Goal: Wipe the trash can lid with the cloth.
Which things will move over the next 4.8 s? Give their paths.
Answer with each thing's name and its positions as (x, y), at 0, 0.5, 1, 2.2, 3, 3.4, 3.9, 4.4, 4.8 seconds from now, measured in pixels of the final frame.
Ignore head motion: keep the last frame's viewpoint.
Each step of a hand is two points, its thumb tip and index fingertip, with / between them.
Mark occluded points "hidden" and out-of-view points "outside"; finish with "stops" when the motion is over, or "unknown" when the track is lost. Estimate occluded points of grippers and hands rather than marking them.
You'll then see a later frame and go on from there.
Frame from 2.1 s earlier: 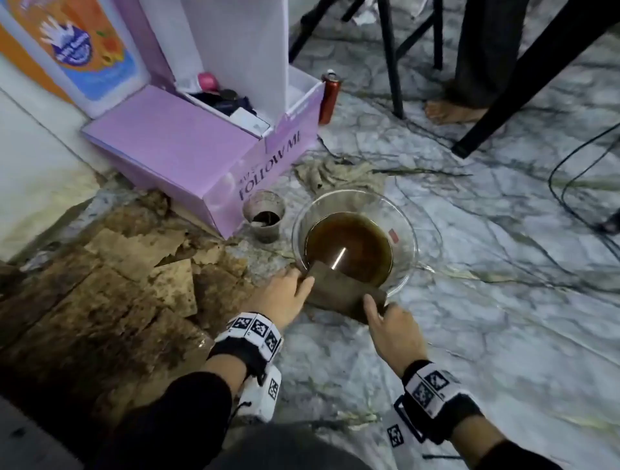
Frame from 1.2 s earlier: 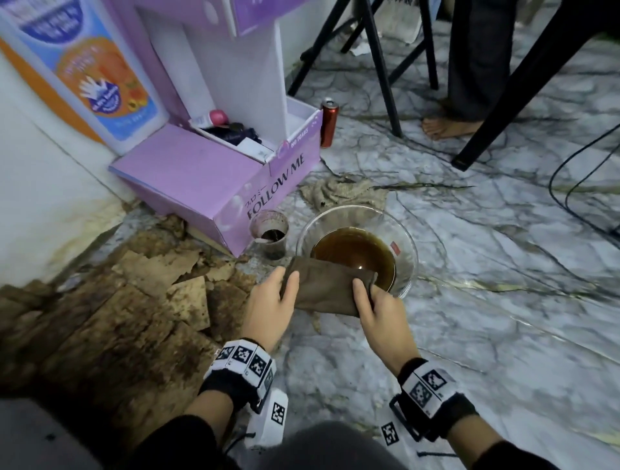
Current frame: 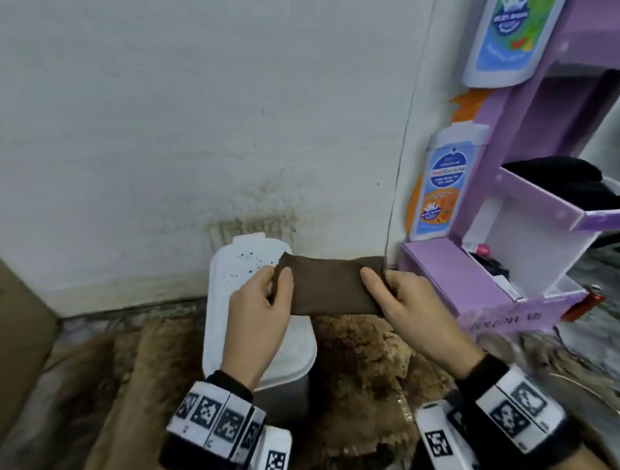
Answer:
brown folded cloth: (329, 286) (252, 324) (244, 327) (265, 285) (267, 278) (268, 263) (274, 317) (274, 290) (271, 256)
left hand: (287, 270)/(278, 303) (221, 310)/(215, 312) (233, 302)/(235, 292) (254, 366)/(205, 298) stops
right hand: (364, 273)/(397, 307) (283, 315)/(311, 346) (237, 343)/(232, 297) (259, 287)/(265, 258) (264, 279)/(258, 252) (259, 257)/(258, 236) (268, 324)/(277, 284) (262, 292)/(266, 259) (259, 249)/(253, 231)

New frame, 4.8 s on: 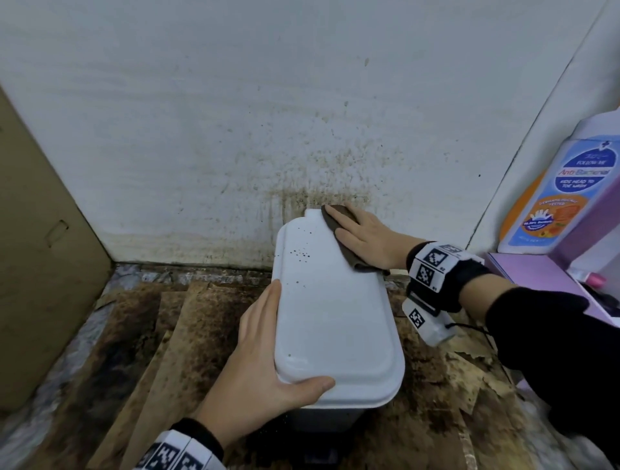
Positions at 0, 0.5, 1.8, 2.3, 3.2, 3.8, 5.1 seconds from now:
brown folded cloth: (349, 240) (357, 303) (359, 267) (369, 345) (355, 248) (368, 348) (362, 313)
right hand: (338, 230)/(331, 206) (349, 299)/(346, 258) (346, 260)/(358, 228) (358, 350)/(370, 291) (343, 233)/(348, 211) (361, 358)/(372, 299) (360, 310)/(362, 267)

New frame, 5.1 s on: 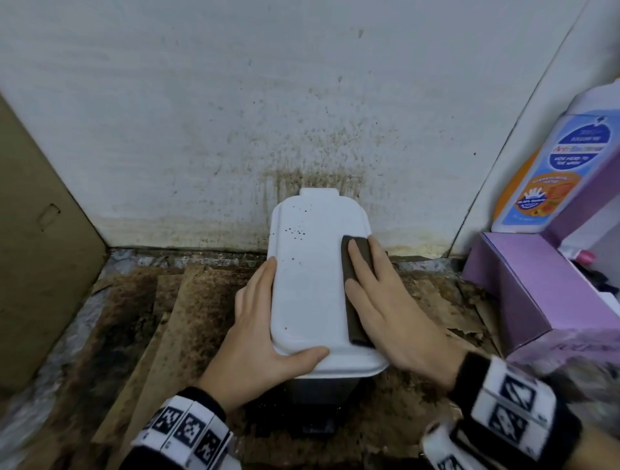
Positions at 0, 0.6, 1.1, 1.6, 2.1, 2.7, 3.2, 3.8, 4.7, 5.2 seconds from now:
brown folded cloth: (356, 286) (356, 253) (354, 241) (351, 299) (358, 294) (315, 294) (314, 287) (313, 243) (313, 282) (309, 257)
gray trash can with white lid: (323, 298) (325, 299) (328, 298) (317, 309) (317, 310) (327, 310) (323, 306) (324, 293) (323, 302) (321, 300)
left hand: (326, 355)/(278, 257) (324, 352)/(275, 257) (324, 353)/(275, 257) (324, 358)/(269, 265) (299, 375)/(269, 275) (304, 389)/(247, 266) (328, 290)/(304, 250) (320, 244)/(298, 207) (322, 289)/(303, 237) (318, 262)/(297, 220)
right hand: (353, 282)/(356, 242) (342, 246)/(347, 216) (341, 234)/(349, 205) (347, 295)/(350, 253) (317, 288)/(322, 248) (261, 282)/(269, 243) (359, 278)/(351, 253) (357, 279)/(371, 239) (356, 280)/(369, 245) (363, 280)/(368, 246)

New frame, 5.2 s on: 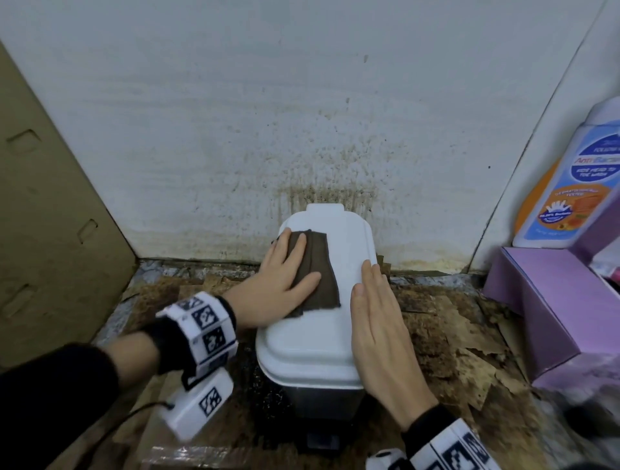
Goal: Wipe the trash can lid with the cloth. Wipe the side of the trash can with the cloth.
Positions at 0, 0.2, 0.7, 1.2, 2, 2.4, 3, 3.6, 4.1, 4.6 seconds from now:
brown folded cloth: (312, 270) (314, 243) (314, 267) (312, 320) (314, 240) (314, 289) (345, 311) (337, 313) (365, 313) (348, 315)
gray trash can with white lid: (320, 312) (318, 310) (320, 314) (323, 317) (319, 311) (323, 317) (328, 319) (325, 324) (321, 324) (298, 327)
left hand: (319, 275)/(302, 234) (321, 246)/(304, 213) (320, 271)/(303, 232) (320, 324)/(302, 271) (321, 240)/(305, 210) (323, 293)/(303, 248) (358, 318)/(339, 265) (306, 287)/(310, 258) (304, 311)/(309, 273) (278, 291)/(278, 281)
right hand: (359, 293)/(368, 260) (357, 294)/(367, 261) (359, 293)/(367, 261) (363, 295)/(369, 264) (362, 295)/(366, 261) (365, 295)/(369, 263) (393, 275)/(380, 259) (340, 293)/(330, 272) (362, 313)/(378, 273) (352, 309)/(353, 273)

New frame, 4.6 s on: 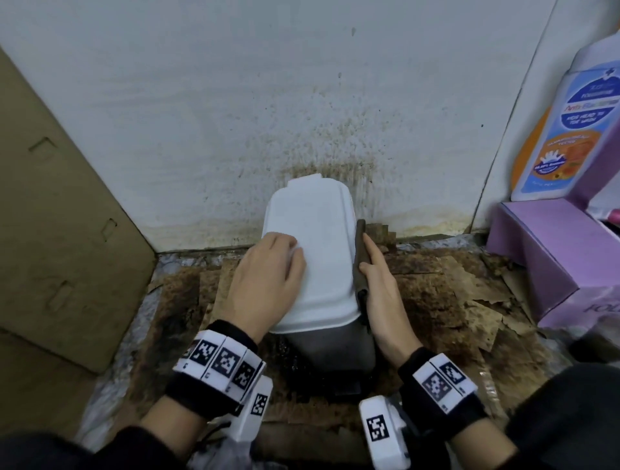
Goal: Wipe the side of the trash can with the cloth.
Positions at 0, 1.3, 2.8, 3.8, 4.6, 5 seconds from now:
brown folded cloth: (361, 266) (341, 310) (329, 301) (345, 320) (344, 316) (349, 321)
gray trash can with white lid: (318, 281) (284, 277) (282, 278) stops
left hand: (298, 251)/(295, 245) (283, 259)/(260, 222) (274, 260)/(254, 224) stops
right hand: (364, 259)/(362, 231) (343, 311)/(346, 289) (330, 302)/(331, 279) (347, 318)/(352, 297) (343, 319)/(347, 296) (351, 320)/(357, 302)

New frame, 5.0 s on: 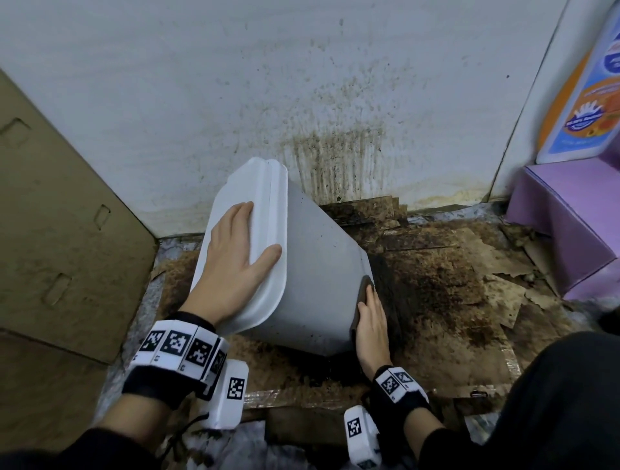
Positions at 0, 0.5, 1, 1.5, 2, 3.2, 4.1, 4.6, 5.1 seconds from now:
brown folded cloth: (361, 303) (301, 267) (361, 306) (300, 274) (305, 215) (306, 215) (337, 244) (322, 230) (356, 262)
gray trash can with white lid: (284, 264) (282, 263) (283, 265) (278, 263) (273, 254) (288, 248) (282, 245) (285, 245) (288, 251)
left hand: (276, 244)/(251, 203) (275, 245)/(250, 204) (275, 244)/(252, 203) (271, 244)/(247, 204) (280, 240)/(257, 197) (284, 242)/(261, 199) stops
right hand: (364, 302)/(369, 282) (295, 271)/(292, 236) (364, 307)/(364, 284) (306, 269)/(295, 237) (299, 207)/(305, 183) (297, 198)/(301, 177) (331, 222)/(336, 211) (317, 223)/(321, 201) (352, 250)/(360, 241)

